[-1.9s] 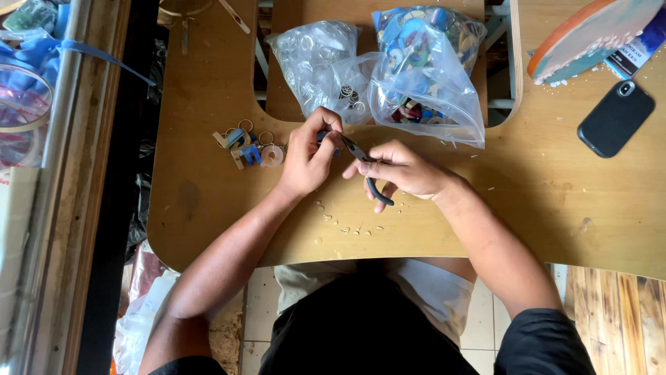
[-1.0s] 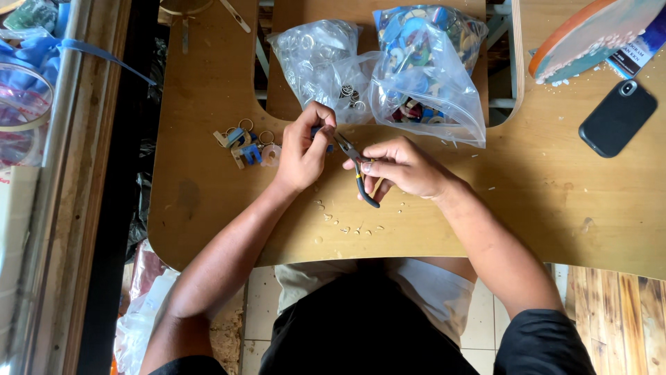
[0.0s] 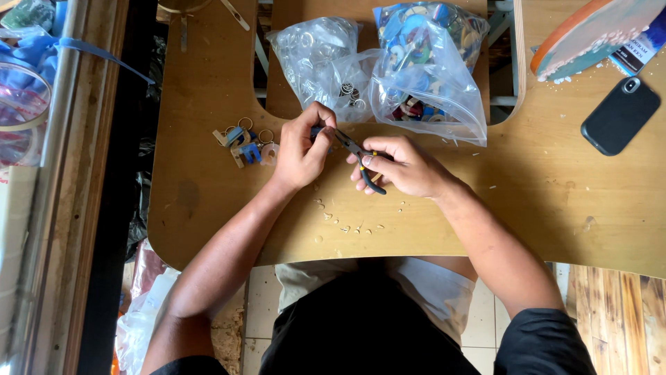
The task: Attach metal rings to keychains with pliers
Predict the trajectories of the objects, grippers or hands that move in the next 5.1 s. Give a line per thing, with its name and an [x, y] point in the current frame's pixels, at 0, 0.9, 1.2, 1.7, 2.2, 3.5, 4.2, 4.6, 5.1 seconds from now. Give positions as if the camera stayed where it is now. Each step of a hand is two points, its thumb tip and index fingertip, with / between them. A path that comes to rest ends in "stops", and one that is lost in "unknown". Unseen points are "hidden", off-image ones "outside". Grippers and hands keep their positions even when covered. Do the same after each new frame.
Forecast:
black and yellow needle-nose pliers: [361, 155] [365, 155] [367, 155] [368, 155] [361, 157] [358, 163] [359, 160] [356, 161] [368, 140]
left hand: [330, 129]/[333, 131] [336, 130]/[336, 130] [337, 131]/[337, 132] [340, 132]/[339, 134] [333, 127]/[334, 128] [334, 135]/[335, 138] [336, 136]/[337, 141] [330, 128]/[335, 132] [321, 118]/[328, 114]
right hand: [361, 162]/[353, 168] [365, 161]/[363, 176] [368, 163]/[365, 178] [364, 163]/[368, 182] [354, 163]/[352, 178] [359, 164]/[342, 172] [358, 161]/[355, 182] [360, 160]/[335, 168] [370, 140]/[351, 145]

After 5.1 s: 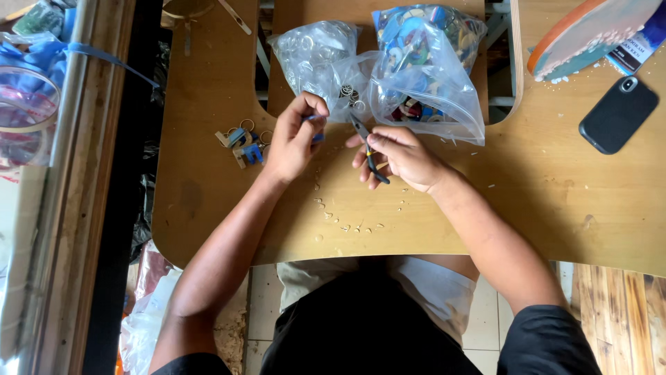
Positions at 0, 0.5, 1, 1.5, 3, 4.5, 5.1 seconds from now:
black and yellow needle-nose pliers: [367, 140] [371, 132] [370, 130] [456, 82] [429, 87] [391, 128] [359, 96]
blue and wood letter keychain: [314, 128] [230, 134] [226, 166] stops
round blue keychain charm: hidden hidden hidden hidden hidden [365, 138] [314, 99]
left hand: [321, 118]/[327, 114] [237, 133]/[242, 115] [221, 154]/[226, 147] [221, 140]/[226, 136] [348, 127]/[347, 123] [366, 140]/[366, 124] [316, 98]/[315, 88]
right hand: [369, 140]/[351, 145] [371, 134]/[355, 135] [371, 133]/[355, 134] [448, 82]/[435, 74] [432, 91]/[426, 81] [373, 131]/[373, 122] [366, 104]/[356, 97]

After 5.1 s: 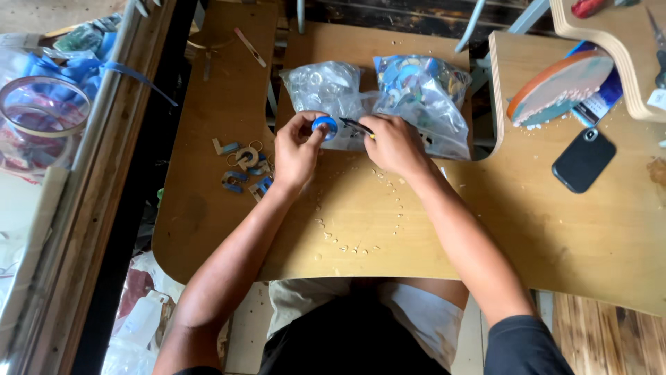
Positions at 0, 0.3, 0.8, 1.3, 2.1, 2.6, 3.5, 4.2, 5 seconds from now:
black and yellow needle-nose pliers: [362, 128] [345, 125] [347, 126] [403, 120] [378, 172] [373, 178] [378, 159] [370, 161] [374, 166]
round blue keychain charm: [324, 128] [321, 128] [327, 131] [335, 142] [360, 164] [345, 155] [335, 143] [341, 133] [342, 133]
small metal chain with ring: hidden hidden hidden [385, 127] [365, 160] [362, 158] [349, 143] stops
left hand: [325, 127]/[325, 119] [322, 126]/[323, 117] [325, 130]/[328, 121] [333, 139]/[340, 123] [360, 155]/[366, 160] [359, 154]/[362, 154] [348, 140]/[353, 139] stops
right hand: [369, 136]/[359, 130] [349, 124]/[340, 129] [348, 128]/[344, 133] [388, 123]/[388, 121] [372, 172]/[371, 167] [367, 177]/[366, 172] [384, 170]/[372, 168] [378, 173]/[364, 164] [380, 174]/[370, 172]

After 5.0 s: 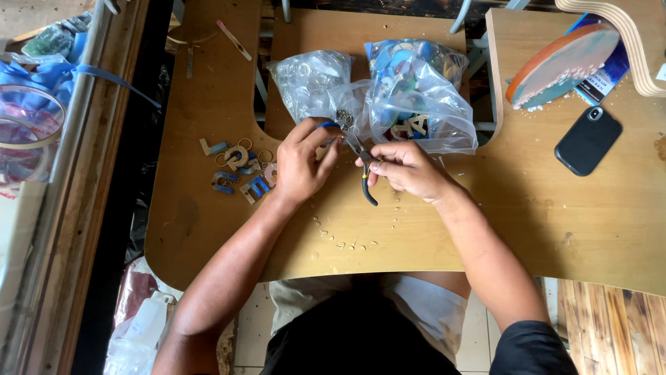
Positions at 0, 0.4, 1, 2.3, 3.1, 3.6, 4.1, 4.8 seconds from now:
black and yellow needle-nose pliers: [366, 159] [362, 160] [366, 161] [373, 156] [369, 158] [368, 159] [373, 174] [371, 177]
round blue keychain charm: [329, 127] [333, 133] [335, 136] [335, 148] [334, 150] [333, 151] [335, 165] [336, 168]
small metal chain with ring: [342, 140] hidden hidden [354, 158] [353, 163] [349, 164] [344, 178] [343, 183]
left hand: [337, 138]/[341, 137] [339, 140]/[342, 143] [342, 141]/[343, 145] [350, 151]/[350, 151] [352, 154]/[351, 158] [349, 154]/[347, 159] [332, 161]/[342, 151] [333, 167]/[345, 158]
right hand: [373, 168]/[362, 166] [368, 170]/[353, 174] [369, 173]/[352, 167] [379, 159]/[367, 146] [384, 158]/[372, 148] [379, 157]/[368, 149] [366, 179]/[361, 173] [366, 184]/[362, 180]

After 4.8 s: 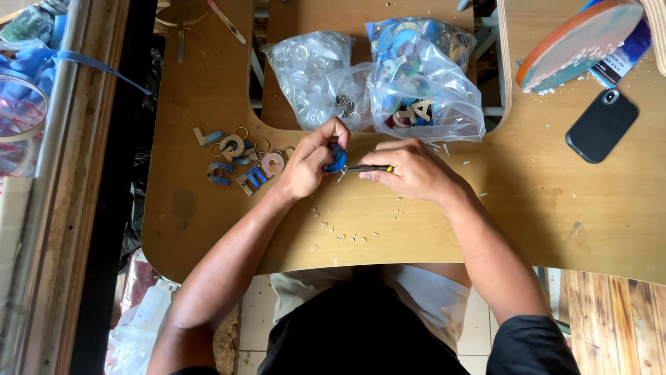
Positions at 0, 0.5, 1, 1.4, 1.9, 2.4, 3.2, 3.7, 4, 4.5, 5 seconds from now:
black and yellow needle-nose pliers: [371, 168] [371, 171] [372, 177] [379, 161] [377, 142] [373, 138] [373, 147] [373, 147] [371, 143] [378, 132] [389, 129]
round blue keychain charm: [335, 158] [334, 160] [335, 167] [337, 161] [346, 149] [345, 145] [330, 144] [329, 146] [334, 144] [329, 145] [300, 170]
small metal chain with ring: [342, 174] [341, 180] [345, 184] [350, 168] [358, 144] [354, 137] [347, 148] [347, 147] [349, 145] [348, 152] hidden
left hand: [332, 157]/[344, 147] [333, 161]/[349, 152] [335, 164]/[351, 166] [335, 155]/[352, 154] [351, 140]/[352, 139] [347, 132]/[350, 133] [344, 139]/[345, 141] [346, 140]/[344, 143] [347, 139]/[345, 141] [347, 143]/[344, 141] [315, 172]/[305, 173]
right hand: [366, 175]/[362, 170] [369, 175]/[362, 172] [361, 187]/[359, 183] [371, 167]/[362, 163] [380, 142]/[371, 132] [378, 142]/[367, 127] [369, 149]/[367, 143] [370, 151]/[369, 150] [376, 145]/[367, 138] [382, 142]/[361, 124] [396, 132]/[385, 120]

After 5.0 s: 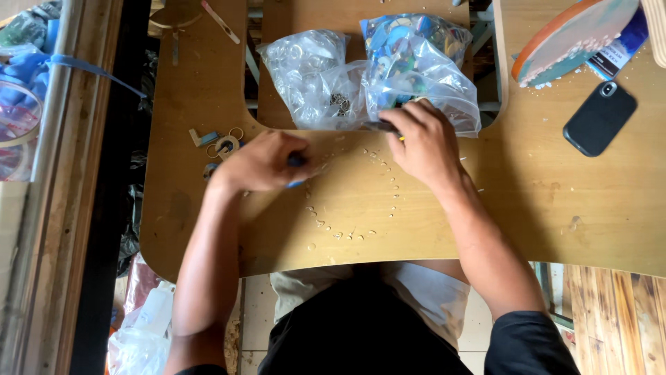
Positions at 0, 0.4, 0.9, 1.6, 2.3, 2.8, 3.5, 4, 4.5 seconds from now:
black and yellow needle-nose pliers: [385, 126] [416, 105] [411, 103] [427, 105] [398, 104] [322, 90] [377, 98] [345, 167] [345, 172]
round blue keychain charm: [297, 169] [252, 167] [247, 156] stops
cream letter charm: hidden hidden hidden [410, 111] [297, 116] [300, 112] [324, 136] [337, 145] [332, 141]
left hand: [312, 171]/[302, 171] [259, 158]/[259, 152] [260, 128]/[255, 117] [303, 126]/[302, 112] [291, 116]/[304, 125] [299, 116]/[308, 116] [326, 131]/[341, 129] [340, 137]/[343, 142] [349, 142]/[351, 143]
right hand: [393, 129]/[381, 117] [426, 114]/[418, 107] [406, 112]/[406, 102] [418, 116]/[420, 103] [381, 116]/[376, 110] [341, 101]/[338, 105] [350, 104]/[353, 97] [339, 150]/[337, 161] [340, 158]/[337, 166]

